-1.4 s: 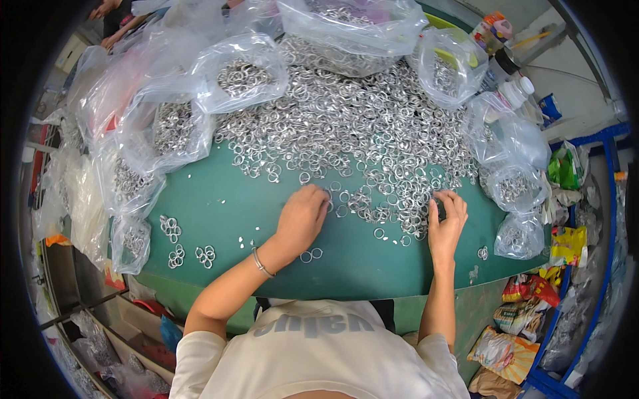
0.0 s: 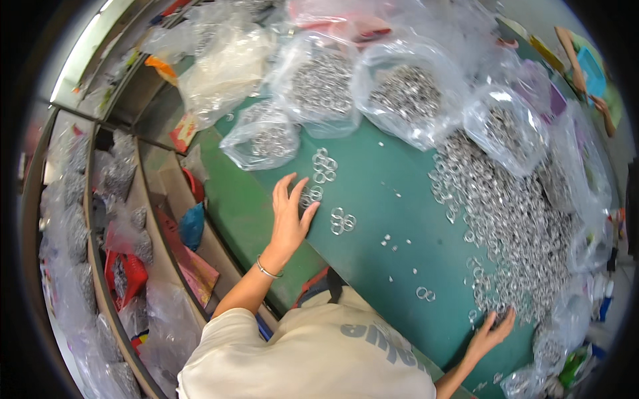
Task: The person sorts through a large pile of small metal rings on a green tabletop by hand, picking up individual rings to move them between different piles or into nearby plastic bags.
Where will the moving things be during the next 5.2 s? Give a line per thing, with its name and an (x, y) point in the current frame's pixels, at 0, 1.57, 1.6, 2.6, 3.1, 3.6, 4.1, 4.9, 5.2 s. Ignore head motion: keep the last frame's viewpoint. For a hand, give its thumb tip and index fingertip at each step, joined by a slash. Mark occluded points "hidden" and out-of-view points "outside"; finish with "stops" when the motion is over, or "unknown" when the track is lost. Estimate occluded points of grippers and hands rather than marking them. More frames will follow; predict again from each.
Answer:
silver ring: hidden hidden hidden (489, 299) (483, 300) (456, 286) hidden hidden hidden
left hand: (316, 204)/(308, 184) (435, 305)/(454, 295) (439, 302)/(458, 292) (487, 296)/(489, 291) (482, 296)/(488, 296) (457, 293)/(463, 289) (470, 296)/(480, 293) (497, 293)/(502, 289) (493, 289)/(492, 288)
right hand: (495, 314)/(512, 309) (477, 302)/(484, 299) (479, 304)/(487, 301) (486, 309)/(499, 299) (494, 311)/(496, 302) (491, 309)/(500, 305) (475, 304)/(497, 299) (508, 310)/(513, 308) (496, 318)/(502, 316)

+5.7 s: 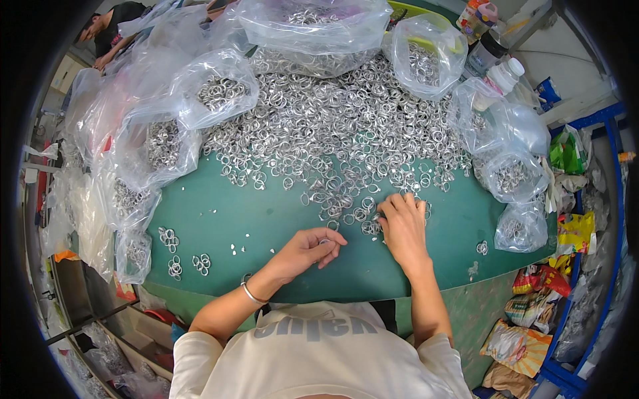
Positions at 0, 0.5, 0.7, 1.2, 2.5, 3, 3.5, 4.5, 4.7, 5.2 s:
left hand: (334, 246)/(345, 243) (317, 248)/(328, 245) (308, 252)/(322, 246) (321, 270)/(326, 261) (365, 177)/(367, 168) (338, 201)/(339, 195) (324, 265)/(329, 254) (327, 206)/(333, 193) (322, 197)/(328, 187) (339, 184)/(345, 175)
right hand: (383, 216)/(383, 212) (366, 218)/(372, 210) (378, 216)/(385, 211) (380, 207)/(383, 203) (382, 173)/(389, 172) (379, 191)/(383, 188) (343, 232)/(341, 214) (365, 204)/(383, 175) (348, 234)/(349, 206) (395, 196)/(398, 187)

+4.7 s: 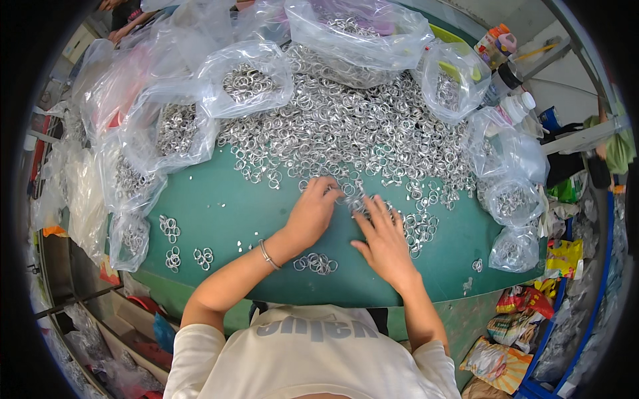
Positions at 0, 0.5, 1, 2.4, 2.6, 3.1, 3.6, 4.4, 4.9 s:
cluster of silver rings: hidden (376, 235) (376, 235) (376, 235) (376, 235) (376, 235) (376, 235) (412, 240) (397, 215)
left hand: (333, 203)/(340, 194) (351, 192)/(358, 183) (350, 211)/(359, 197) (171, 226)/(169, 222) (172, 230)/(169, 226) (201, 253)/(198, 247) (266, 248)/(265, 229) (368, 237)/(387, 219) (347, 187)/(356, 178)
right hand: (355, 242)/(359, 214) (404, 209)/(408, 201) (368, 213)/(372, 208) (377, 237)/(385, 216) (382, 235)/(389, 216) (385, 231)/(391, 215) (376, 248)/(394, 211) (395, 250)/(420, 219) (386, 223)/(389, 204)

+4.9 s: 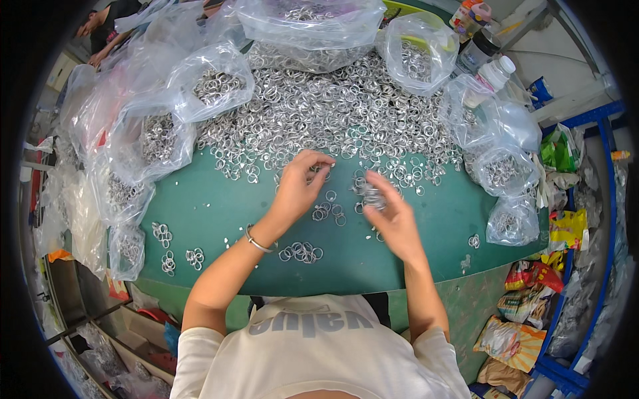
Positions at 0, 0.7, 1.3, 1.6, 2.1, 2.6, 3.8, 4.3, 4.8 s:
left hand: (325, 174)/(333, 163) (329, 190)/(338, 178) (334, 202)/(345, 190) (346, 214)/(356, 202) (373, 210)/(380, 200) (376, 206)/(383, 207) (383, 212)/(390, 212) (395, 196)/(396, 187) (394, 191)/(391, 202)
right hand: (368, 205)/(368, 185) (339, 227)/(331, 204) (374, 206)/(377, 194) (409, 190)/(412, 185) (394, 210)/(394, 209) (416, 181)/(420, 177) (408, 193)/(410, 187) (406, 191)/(411, 188) (397, 220)/(400, 213)

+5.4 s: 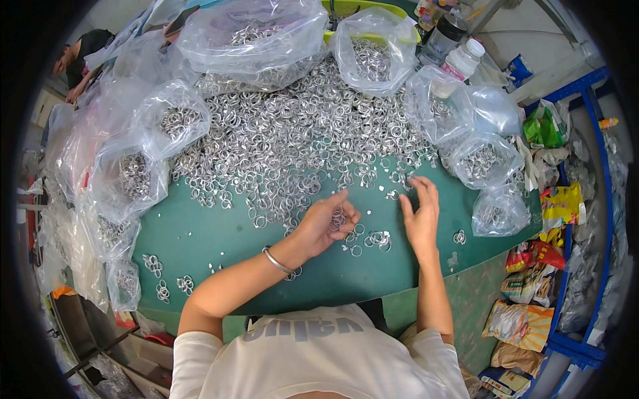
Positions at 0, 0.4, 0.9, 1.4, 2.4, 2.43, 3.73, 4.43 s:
handful of silver rings: (338, 219) (339, 223) (338, 224) (341, 226) (352, 225) (352, 226) (350, 214) (329, 218)
left hand: (346, 193)/(354, 211) (349, 200)/(359, 211) (348, 204)/(357, 215) (349, 204)/(359, 215) (359, 221)/(363, 222) (359, 223)/(363, 224) (358, 219)/(364, 205) (338, 224)/(339, 213)
right hand: (401, 196)/(411, 180) (400, 187)/(410, 173) (407, 190)/(417, 181) (418, 170)/(427, 159) (424, 168)/(424, 163) (424, 169)/(423, 164) (382, 197)/(377, 189) (347, 229)/(338, 209)

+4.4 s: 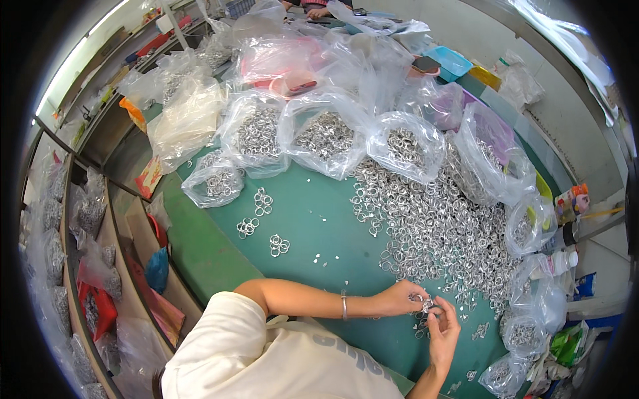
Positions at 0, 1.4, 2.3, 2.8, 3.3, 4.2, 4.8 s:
small bunch of silver rings: hidden (366, 306) (366, 306) (364, 309) (355, 276) (349, 245) (358, 234)
handful of silver rings: (419, 299) (262, 194) (265, 198) stops
left hand: (424, 308)/(426, 301) (259, 188)/(266, 185) (317, 277)/(329, 261) (349, 314)/(368, 300) (321, 283)/(330, 270) (310, 233)/(324, 213) (307, 228)/(313, 208)
right hand: (428, 315)/(435, 299) (409, 312)/(409, 302) (396, 323)/(405, 309) (358, 317)/(371, 298) (349, 284)/(356, 271) (343, 255)/(345, 242) (357, 235)/(355, 230)

